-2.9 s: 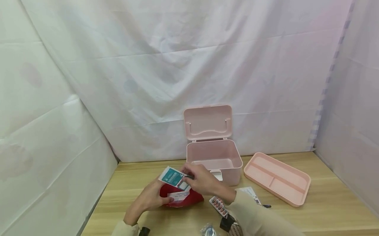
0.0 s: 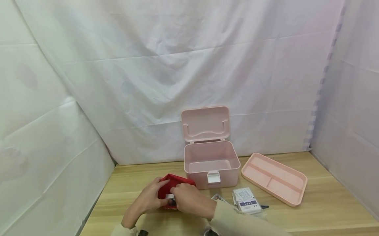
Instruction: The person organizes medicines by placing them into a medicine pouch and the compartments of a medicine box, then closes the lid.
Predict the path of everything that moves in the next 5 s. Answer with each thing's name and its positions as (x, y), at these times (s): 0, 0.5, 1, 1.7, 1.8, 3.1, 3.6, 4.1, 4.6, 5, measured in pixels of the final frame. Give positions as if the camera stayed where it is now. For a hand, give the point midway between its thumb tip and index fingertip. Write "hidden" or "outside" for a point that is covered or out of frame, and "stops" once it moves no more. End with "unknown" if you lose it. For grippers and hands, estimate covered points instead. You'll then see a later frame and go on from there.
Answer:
small white sachet with pale blue print: (243, 195) (243, 195) (243, 195) (243, 195) (243, 195) (243, 195) (243, 193) (243, 192) (245, 188) (250, 186)
right hand: (175, 201) (176, 199) (179, 197) (207, 195) (214, 195) (245, 191) (244, 192) (244, 193) (245, 188) (248, 184)

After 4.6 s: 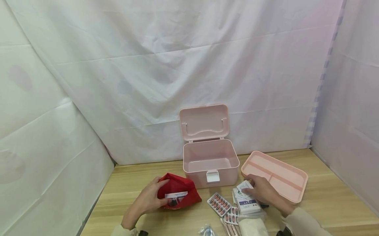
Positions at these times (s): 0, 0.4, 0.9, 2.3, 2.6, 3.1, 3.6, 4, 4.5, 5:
small white sachet with pale blue print: (245, 187) (250, 185) (251, 186) (217, 169) (202, 172) (183, 180) (176, 190) (172, 193) (172, 197) (172, 198)
right hand: (245, 187) (248, 183) (250, 181) (217, 163) (201, 166) (181, 177) (173, 188) (172, 192) (174, 198) (175, 199)

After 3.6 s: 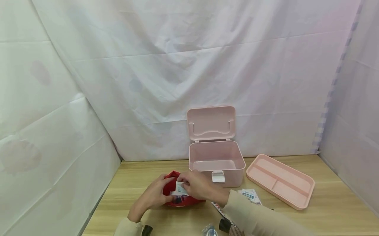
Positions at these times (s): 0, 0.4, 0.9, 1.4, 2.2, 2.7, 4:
small white sachet with pale blue print: (181, 188) (178, 191) (177, 195) (177, 195) hidden hidden hidden
right hand: (179, 186) (177, 190) (179, 196) (180, 197) (185, 191) (196, 189) (238, 191)

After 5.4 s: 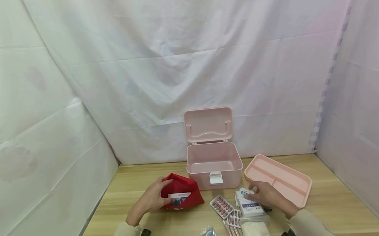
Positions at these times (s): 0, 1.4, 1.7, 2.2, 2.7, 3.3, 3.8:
small white sachet with teal label: (245, 194) (246, 190) (246, 191) (243, 194) (227, 200) (201, 191) (184, 184)
right hand: (248, 196) (248, 190) (248, 190) (244, 193) (228, 198) (202, 191) (184, 183)

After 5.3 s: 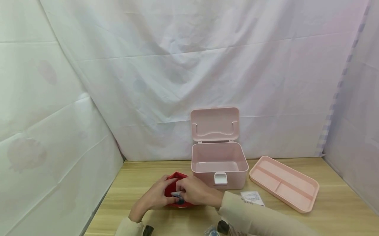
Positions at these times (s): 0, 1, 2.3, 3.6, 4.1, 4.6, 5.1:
red fabric medicine pouch: (178, 189) (179, 191) (180, 188) (186, 190) stops
white gauze pack with dark blue stripe: (252, 199) (252, 199) (252, 199) (252, 199) (252, 199) (255, 206) (254, 206)
right hand: (180, 196) (176, 190) (181, 200) (239, 187) (254, 197) stops

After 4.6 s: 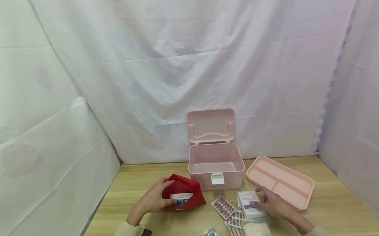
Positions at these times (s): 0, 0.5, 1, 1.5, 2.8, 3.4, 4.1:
white gauze pack with dark blue stripe: (250, 205) (250, 204) (250, 203) (251, 200) (245, 188) (214, 176) (188, 175)
right hand: (255, 197) (253, 197) (253, 195) (253, 194) (242, 180) (212, 171) (187, 172)

